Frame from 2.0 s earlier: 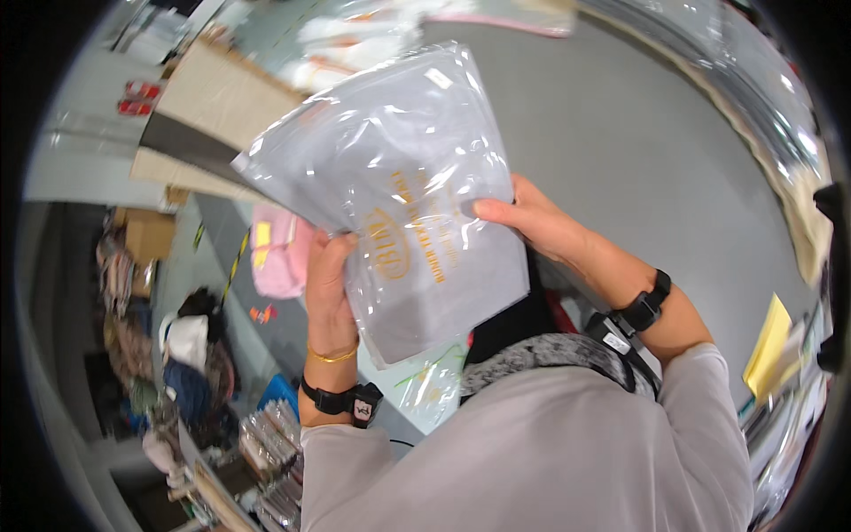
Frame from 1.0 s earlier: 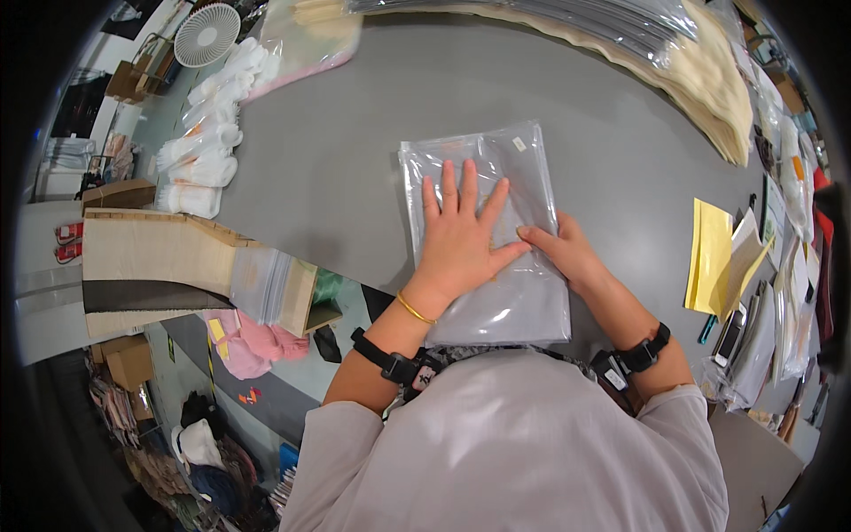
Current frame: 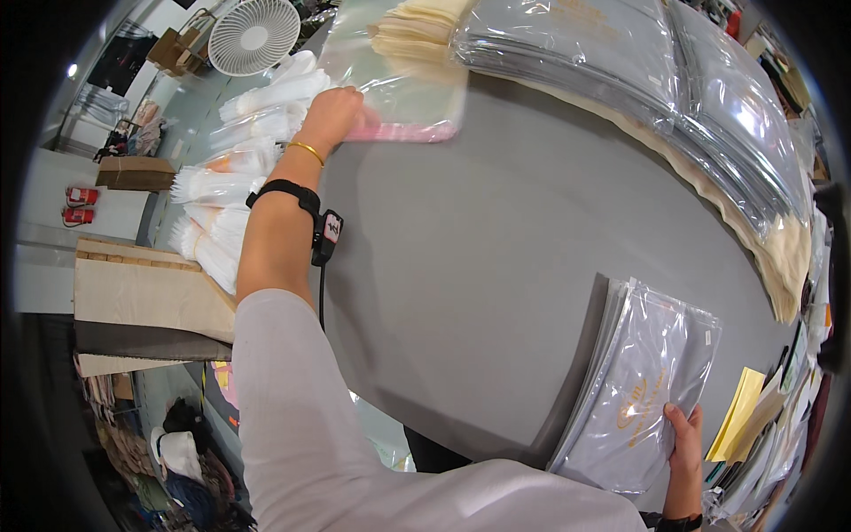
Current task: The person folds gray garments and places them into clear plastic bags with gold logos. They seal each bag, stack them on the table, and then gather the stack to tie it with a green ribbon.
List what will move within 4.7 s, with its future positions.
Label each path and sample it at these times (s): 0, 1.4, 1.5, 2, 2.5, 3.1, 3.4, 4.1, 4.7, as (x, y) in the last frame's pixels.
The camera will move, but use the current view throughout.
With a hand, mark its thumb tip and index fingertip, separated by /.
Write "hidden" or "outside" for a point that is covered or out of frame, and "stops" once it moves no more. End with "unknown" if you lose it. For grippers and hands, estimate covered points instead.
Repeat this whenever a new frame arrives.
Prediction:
stack of gray garments in gold-logo pouches: (638, 388) (581, 430) (563, 432) (581, 374) (573, 351) (603, 340) (559, 353) (522, 427) (524, 405)
large clear plastic bag: (396, 80) (459, 264) (522, 296) (465, 280) (465, 258) (459, 263) (479, 255) (511, 319) (528, 350)
left hand: (353, 109)/(351, 107) (519, 334)/(514, 326) (511, 319)/(505, 311) (448, 375)/(435, 372) (454, 358)/(446, 352) (477, 359)/(473, 359) (457, 360)/(453, 362) (407, 443)/(402, 432) (421, 450)/(439, 447)
right hand: (670, 407)/(674, 394) (621, 435)/(615, 416) (602, 433)/(598, 415) (622, 389)/(618, 373) (625, 365)/(614, 351) (507, 383)/(494, 351) (622, 283)/(633, 250) (631, 400)/(626, 395) (548, 480)/(540, 467)

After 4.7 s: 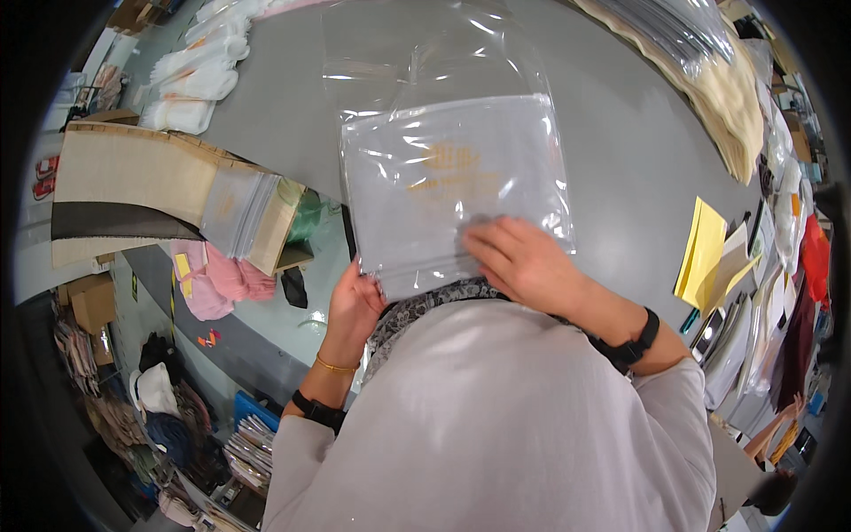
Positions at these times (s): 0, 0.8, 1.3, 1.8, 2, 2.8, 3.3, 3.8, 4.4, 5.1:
stack of gray garments in gold-logo pouches: (452, 186) (462, 162) (467, 156) (471, 177) (407, 82) (397, 64) (400, 71) (374, 63) (372, 40) (372, 40)
large clear plastic bag: (445, 120) (457, 116) (462, 106) (455, 131) (425, 112) (446, 122) (445, 128) (413, 119) (404, 110) (404, 110)
left hand: (355, 258)/(374, 255) (481, 267)/(469, 222) (485, 273)/(494, 244) (504, 318)/(504, 269) (501, 315)/(505, 272) (360, 23)/(358, 12) (356, 17)/(358, 10) (467, 312)/(497, 285) (366, 251)/(372, 245) (241, 202)/(237, 201)
right hand: (489, 273)/(474, 245) (476, 205)/(465, 179) (483, 196)/(472, 177) (505, 228)/(476, 187) (449, 113)/(403, 81) (454, 87)/(466, 87) (430, 88)/(444, 103) (423, 121)/(390, 100) (450, 131)/(428, 85) (586, 228)/(586, 187)

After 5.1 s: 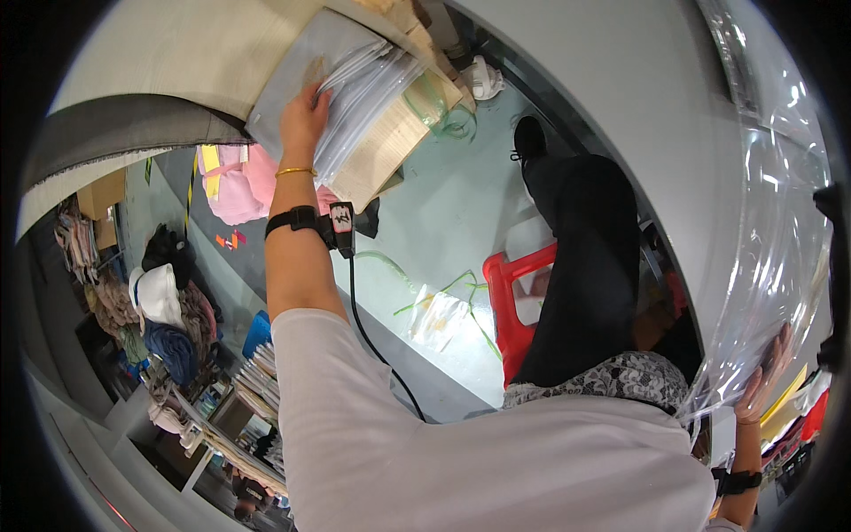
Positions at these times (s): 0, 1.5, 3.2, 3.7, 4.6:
large clear plastic bag: (765, 213) (765, 213) (805, 205) (792, 169) (810, 191)
stack of gray garments in gold-logo pouches: (319, 86) (134, 466) (732, 421) (766, 347) (789, 377)
left hand: (329, 91)/(320, 87) (195, 502)/(148, 476) (776, 284)/(787, 256) (724, 290)/(716, 276) (737, 304)/(734, 298)
right hand: (761, 367)/(779, 332) (751, 406)/(687, 411) (759, 411)/(758, 374) (776, 354)/(769, 334) (718, 367)/(761, 350)

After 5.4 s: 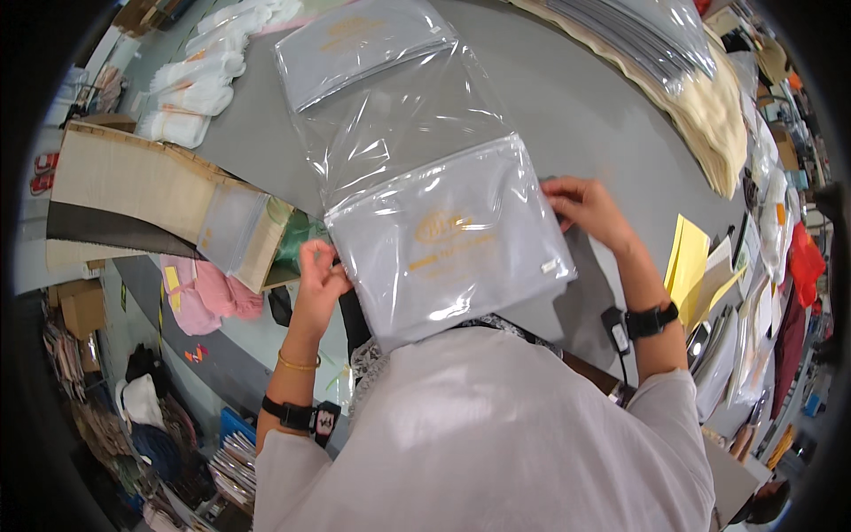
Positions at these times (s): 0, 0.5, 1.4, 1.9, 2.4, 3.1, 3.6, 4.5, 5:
stack of gray garments in gold-logo pouches: (362, 43) (380, 59) (377, 74) (381, 72) (388, 81) (365, 72) stops
large clear plastic bag: (406, 133) (408, 150) (418, 148) (429, 160) (432, 164) (437, 146) (452, 158) (444, 156) (442, 138)
stack of gray garments in gold-logo pouches: (449, 239) (439, 236) (427, 227) (428, 184) (439, 191) (445, 152) (467, 155) (458, 159) (447, 136)
left hand: (345, 270)/(333, 246) (352, 312)/(345, 300) (460, 315)/(466, 273) (470, 339)/(477, 287) (463, 334)/(477, 290) (467, 319)/(488, 282) (410, 186)/(419, 153) (417, 160)/(429, 128) (458, 315)/(470, 286)
right hand: (547, 197)/(537, 189) (559, 236)/(557, 237) (473, 244)/(472, 222) (469, 205)/(425, 180) (457, 241)/(407, 213) (448, 221)/(409, 187) (488, 224)/(483, 202) (468, 231)/(481, 216) (462, 186)/(449, 160)

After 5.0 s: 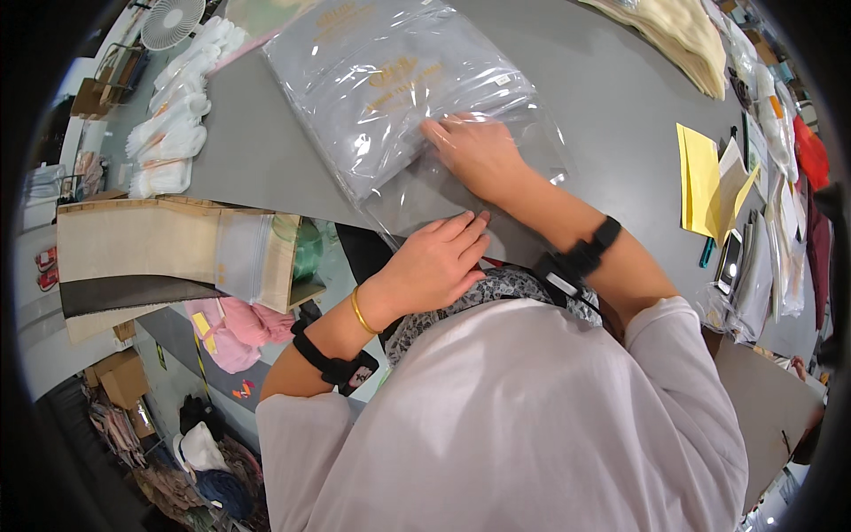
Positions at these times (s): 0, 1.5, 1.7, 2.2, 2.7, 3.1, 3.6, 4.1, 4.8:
stack of gray garments in gold-logo pouches: (343, 29) (343, 29) (343, 29) (343, 29) (343, 29) (346, 36) (346, 3) (357, 17) hidden
large clear plastic bag: (412, 106) (421, 120) (418, 123) (417, 119) (398, 107) (395, 101) (394, 87) (410, 122) outside
stack of gray garments in gold-logo pouches: (412, 100) (414, 104) (414, 104) (414, 104) (414, 104) (415, 111) (412, 108) (432, 157) outside
thin clear adhesive backing strip: hidden (490, 221) (490, 221) (618, 227) hidden hidden hidden hidden hidden
left hand: (479, 278)/(483, 245) (440, 161)/(461, 119) (441, 161)/(461, 120) (436, 163)/(458, 121) (387, 257)/(404, 229) (330, 187)/(341, 198) (338, 166)/(316, 150) (320, 154)/(318, 142) outside
right hand: (448, 148)/(427, 127) (505, 240)/(491, 221) (501, 242)/(488, 223) (670, 294)/(670, 292) (575, 139)/(542, 121) (528, 83)/(535, 89) (514, 67)/(520, 40) (473, 65)/(472, 56) unknown

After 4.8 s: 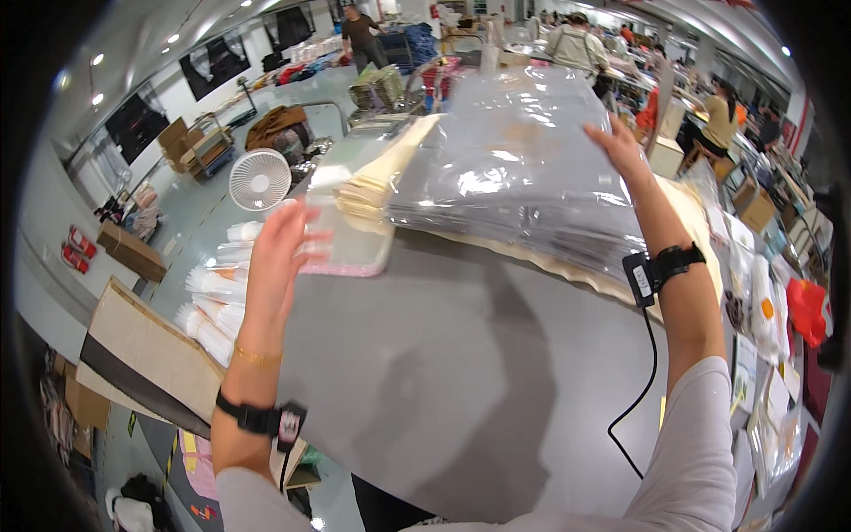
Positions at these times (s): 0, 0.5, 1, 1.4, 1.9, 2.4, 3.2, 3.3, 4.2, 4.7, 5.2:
stack of gray garments in gold-logo pouches: (521, 96) (531, 128) hidden hidden hidden hidden (538, 164) stops
large clear plastic bag: (521, 140) (535, 165) (547, 180) stops
stack of gray garments in gold-logo pouches: (521, 160) (529, 187) (543, 194) stops
stack of gray garments in gold-logo pouches: (258, 426) (258, 426) (258, 426) (250, 417) (250, 416) (246, 417) (276, 461) (352, 455) (510, 431) (544, 429) (553, 427)
large clear plastic bag: (348, 219) (348, 219) (348, 219) (348, 219) (348, 219) (348, 219) (348, 219) (348, 219) (348, 219) (351, 233) (371, 363)
left hand: (291, 219)/(303, 207) (250, 453)/(251, 451) (283, 451)/(265, 434) (264, 428)/(255, 415) (266, 428)/(254, 416) (271, 432)/(261, 418) (271, 463)/(269, 431) (318, 440)/(321, 412) (382, 336)/(384, 326) (320, 248)/(319, 247) (410, 375)/(409, 367)
right hand: (584, 130)/(588, 117) (567, 174)/(574, 156) (415, 423)/(401, 385) (427, 422)/(420, 382) unknown

